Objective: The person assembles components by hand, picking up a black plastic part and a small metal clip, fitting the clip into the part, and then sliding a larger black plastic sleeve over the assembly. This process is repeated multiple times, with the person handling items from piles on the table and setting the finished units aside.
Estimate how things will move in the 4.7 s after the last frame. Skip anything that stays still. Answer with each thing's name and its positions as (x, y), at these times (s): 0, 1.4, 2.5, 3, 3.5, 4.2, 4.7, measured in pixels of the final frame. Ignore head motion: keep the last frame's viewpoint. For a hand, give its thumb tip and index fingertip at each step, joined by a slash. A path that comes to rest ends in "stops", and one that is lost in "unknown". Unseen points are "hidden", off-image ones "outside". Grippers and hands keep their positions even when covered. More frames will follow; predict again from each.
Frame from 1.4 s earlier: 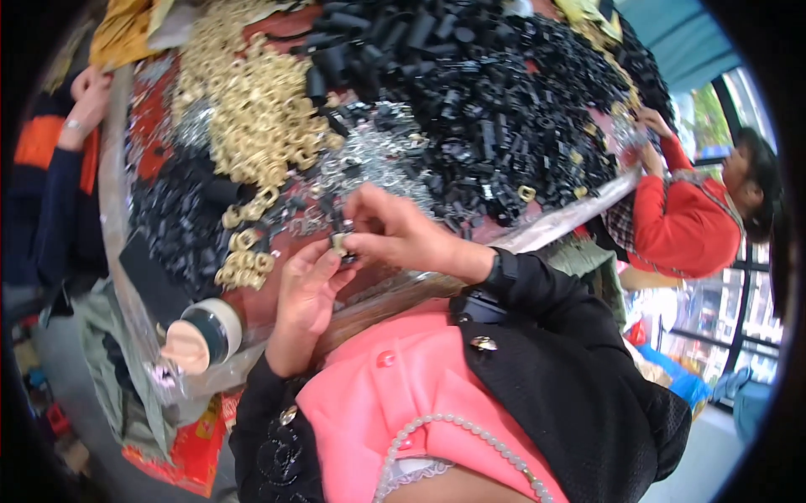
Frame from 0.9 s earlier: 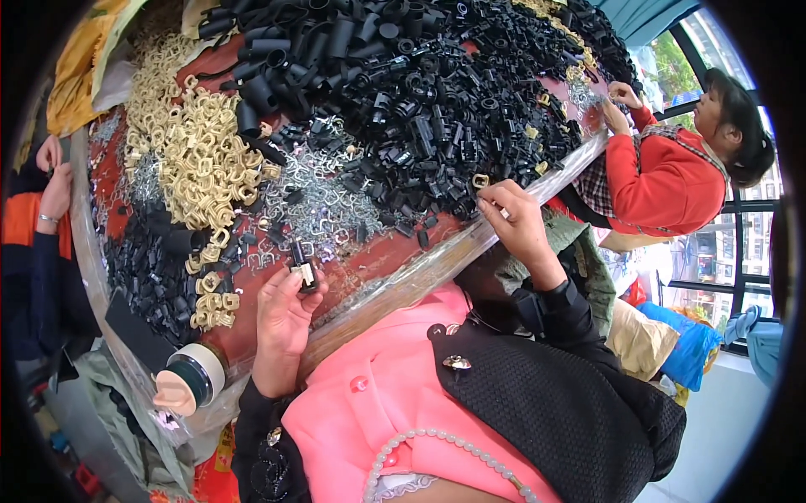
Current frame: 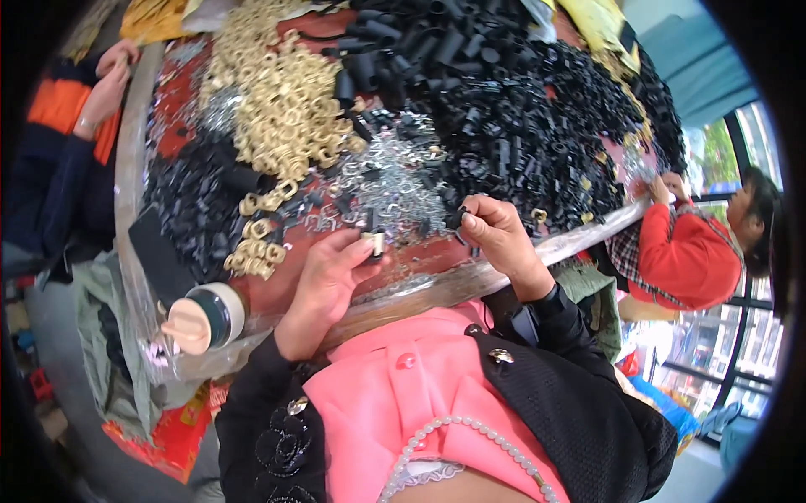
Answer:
black plastic insert with beige ring: (375, 239) (387, 222) (386, 260) (381, 240) (396, 254) hidden hidden
black plastic sleeve: hidden hidden (420, 257) (409, 243) (419, 264) (432, 263) hidden
left hand: (363, 240)/(375, 236) (376, 231)/(388, 223) (388, 259)/(392, 247) (396, 246)/(387, 212) (410, 269)/(377, 199) (411, 265)/(397, 213) (460, 228)/(461, 190)
right hand: (462, 220)/(464, 230) (454, 84)/(435, 60) (419, 274)/(397, 237) (397, 266)/(388, 213) (448, 310)/(376, 238) (472, 252)/(400, 215) (570, 319)/(573, 298)

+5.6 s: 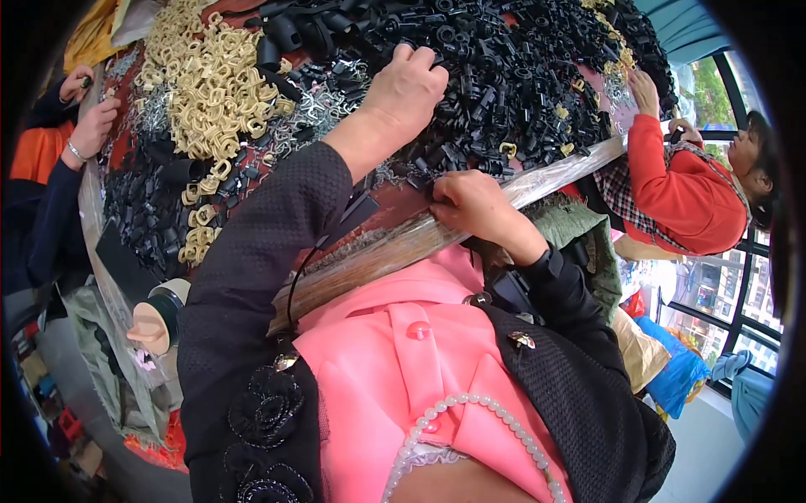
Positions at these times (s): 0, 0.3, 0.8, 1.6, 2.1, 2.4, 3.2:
black plastic insert: hidden (351, 165) (327, 192) (336, 197) (353, 190) (356, 201) (346, 196)
left hand: (433, 89)/(436, 82) (340, 141)/(362, 143) (331, 200)/(341, 189) (344, 207)/(357, 197) (333, 203)/(355, 188) (347, 212)/(362, 200) (330, 208)/(348, 198)
right hand: (440, 205)/(445, 195) (440, 201)/(446, 193) (372, 201)/(372, 189) (369, 217)/(357, 203) (369, 207)/(362, 201) (370, 215)/(363, 209) (373, 218)/(353, 203)

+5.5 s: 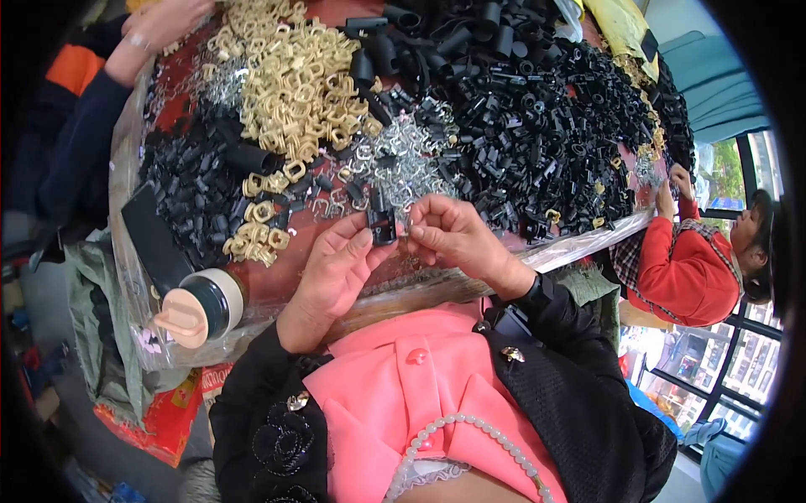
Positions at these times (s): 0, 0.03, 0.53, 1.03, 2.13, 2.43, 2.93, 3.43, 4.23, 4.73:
black plastic insert: (382, 220) (381, 219) (387, 226) (370, 217) (370, 225) (382, 228) (382, 239) (336, 248) (351, 223) (361, 224)
beige plastic ring: hidden hidden hidden hidden hidden hidden hidden (333, 138) (380, 223) (395, 230)
left hand: (367, 231)/(384, 213) (367, 233)/(384, 215) (366, 237)/(386, 220) (358, 231)/(378, 219) (356, 240)/(368, 225) (365, 237)/(381, 223) (370, 252)/(386, 239) (328, 262)/(341, 248) (341, 241)/(357, 220) (349, 238)/(366, 222)
right hand: (416, 223)/(415, 222) (416, 223)/(415, 223) (415, 221)/(414, 223) (426, 231)/(427, 226) (401, 220)/(407, 225) (399, 229)/(407, 234) (389, 254)/(402, 249) (351, 147)/(351, 143) (390, 217)/(374, 200) (405, 231)/(410, 222)

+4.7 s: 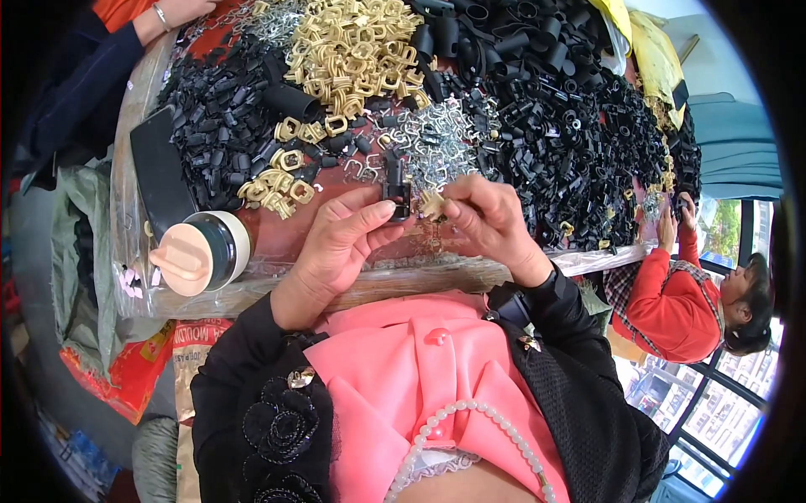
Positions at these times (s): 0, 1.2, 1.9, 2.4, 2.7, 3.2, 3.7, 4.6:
black plastic insert: (397, 192) (390, 196) (410, 198) (409, 196) (415, 205) (405, 192) (413, 183) (415, 178)
beige plastic ring: (432, 205) (390, 208) (410, 210) hidden hidden hidden hidden hidden
black plastic sleeve: hidden hidden hidden hidden hidden hidden (492, 33) (496, 166)
left hand: (384, 204)/(401, 192) (383, 210)/(394, 202) (400, 206)/(410, 195) (403, 206)/(416, 194) (401, 207)/(420, 216) (396, 193)/(412, 196) (396, 193)/(412, 184) (395, 183)/(409, 169)
right hand: (443, 208)/(447, 201) (447, 142)/(447, 138) (445, 193)/(435, 175) (422, 204)/(420, 185) (413, 223)/(426, 196) (467, 36)/(468, 22) (498, 40)/(500, 24) (518, 137)/(492, 132)

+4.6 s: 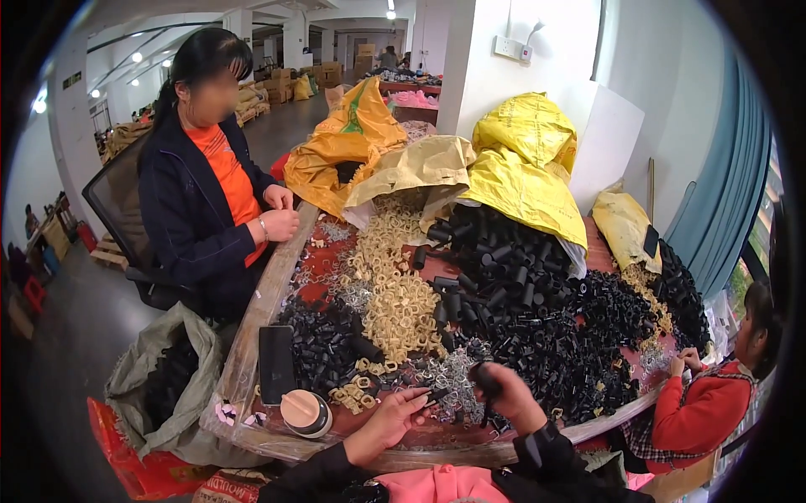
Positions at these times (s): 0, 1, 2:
black plastic insert: (436, 395) (441, 410) hidden
black plastic sleeve: (486, 381) (458, 412) (454, 394)
left hand: (423, 397)/(432, 391) (443, 411)/(446, 407) (444, 399)/(451, 391)
right hand: (497, 360)/(481, 361) (458, 397)/(455, 399) (439, 402)/(445, 375)

